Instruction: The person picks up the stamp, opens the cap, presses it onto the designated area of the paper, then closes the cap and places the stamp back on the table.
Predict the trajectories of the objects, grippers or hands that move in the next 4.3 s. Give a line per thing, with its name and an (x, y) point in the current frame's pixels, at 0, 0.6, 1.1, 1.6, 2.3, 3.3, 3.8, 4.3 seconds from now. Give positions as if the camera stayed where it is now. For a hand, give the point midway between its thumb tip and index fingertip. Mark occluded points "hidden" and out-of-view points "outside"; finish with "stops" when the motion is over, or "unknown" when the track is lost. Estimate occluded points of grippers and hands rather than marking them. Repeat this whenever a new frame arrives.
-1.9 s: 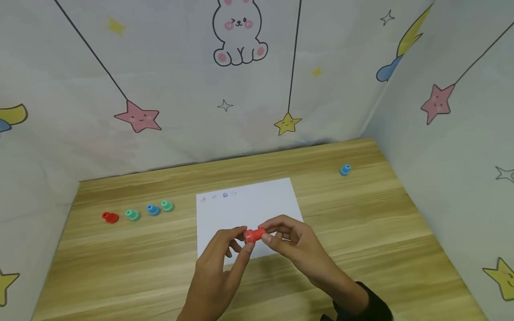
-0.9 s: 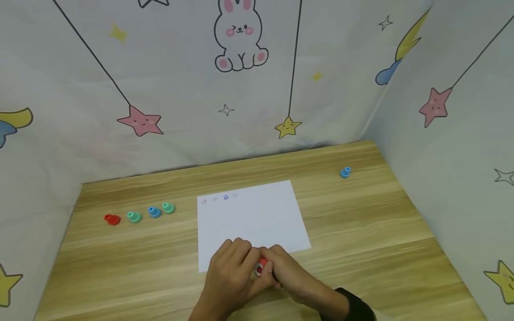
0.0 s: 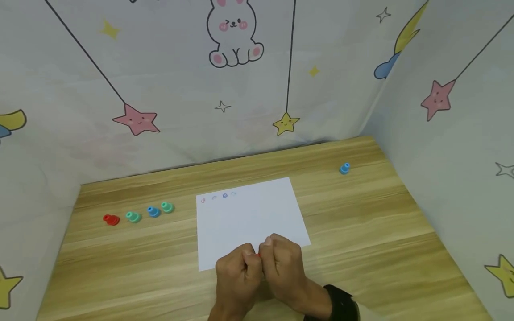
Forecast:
red stamp: (260, 253) (298, 229) (277, 224) (247, 208) (246, 185) (243, 187) (243, 183) (252, 200)
red stamp cap: (232, 257) (216, 251) hidden hidden hidden hidden hidden hidden
left hand: (246, 260) (206, 248) (202, 252) (174, 265) (164, 272) (166, 269) (170, 270) (188, 250)
right hand: (263, 251) (299, 221) (277, 221) (246, 203) (238, 187) (236, 189) (235, 186) (247, 201)

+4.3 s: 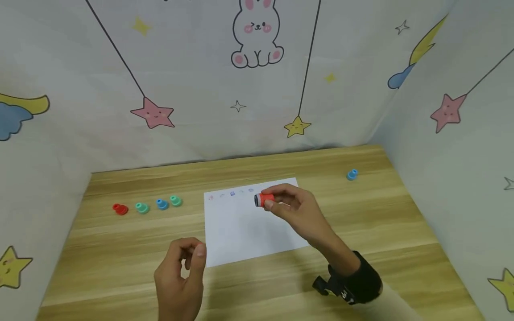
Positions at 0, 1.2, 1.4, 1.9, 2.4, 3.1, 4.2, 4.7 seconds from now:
red stamp: (264, 200) (263, 250) (262, 249) (262, 249) (259, 249) (222, 244) (116, 229) (117, 230)
red stamp cap: hidden (252, 250) (251, 249) (253, 254) (243, 248) (229, 242) (122, 230) (122, 231)
left hand: (200, 244) (252, 251) (251, 253) (250, 252) (248, 251) (214, 242) (111, 226) (111, 226)
right hand: (260, 200) (259, 249) (257, 249) (259, 246) (254, 250) (248, 248) (258, 245) (266, 236)

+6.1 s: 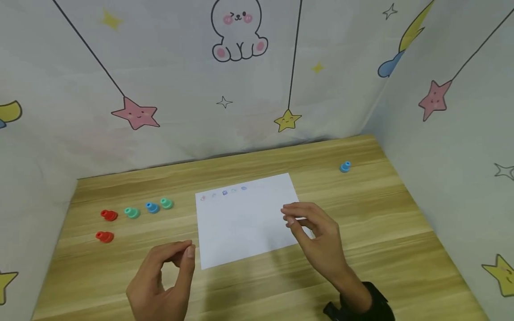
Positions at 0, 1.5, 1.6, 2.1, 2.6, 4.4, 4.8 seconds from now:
blue stamp: (345, 166) (345, 166) (345, 166) (337, 162) (275, 214) (278, 251) (287, 231)
blue stamp cap: (344, 169) (342, 169) (343, 170) (333, 165) (268, 218) hidden hidden
left hand: (185, 244) (169, 249) (170, 249) (171, 253) (219, 250) unknown
right hand: (282, 215) (339, 163) (339, 164) (330, 160) (276, 208) (279, 248) (285, 226)

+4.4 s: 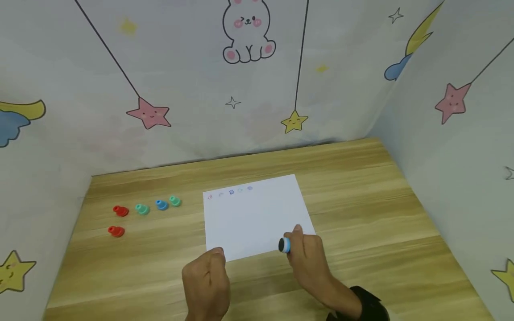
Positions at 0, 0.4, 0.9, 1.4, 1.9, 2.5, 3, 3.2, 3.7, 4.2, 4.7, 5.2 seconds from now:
blue stamp: (285, 245) (294, 226) (284, 197) (267, 182) (259, 180) (258, 182) (256, 175) (259, 194) (257, 243) (254, 246) (252, 257) (250, 254)
blue stamp cap: hidden hidden hidden hidden hidden hidden hidden (204, 261) (244, 250) (245, 248) (243, 258) (242, 258)
right hand: (285, 244) (292, 223) (279, 196) (260, 182) (251, 181) (252, 186) (249, 180) (253, 195) (256, 241) (253, 246) (249, 255) (248, 248)

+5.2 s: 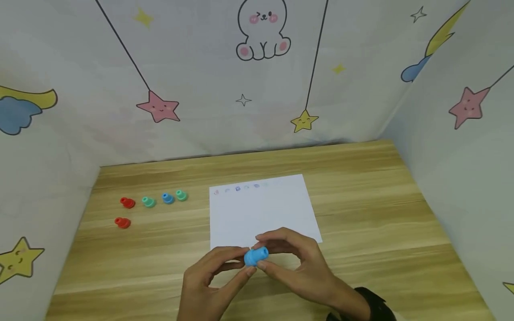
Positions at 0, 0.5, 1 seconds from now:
blue stamp: (258, 255) (251, 257) (216, 242)
blue stamp cap: (250, 259) (235, 251) (221, 244)
left hand: (247, 259) (245, 257) (216, 244)

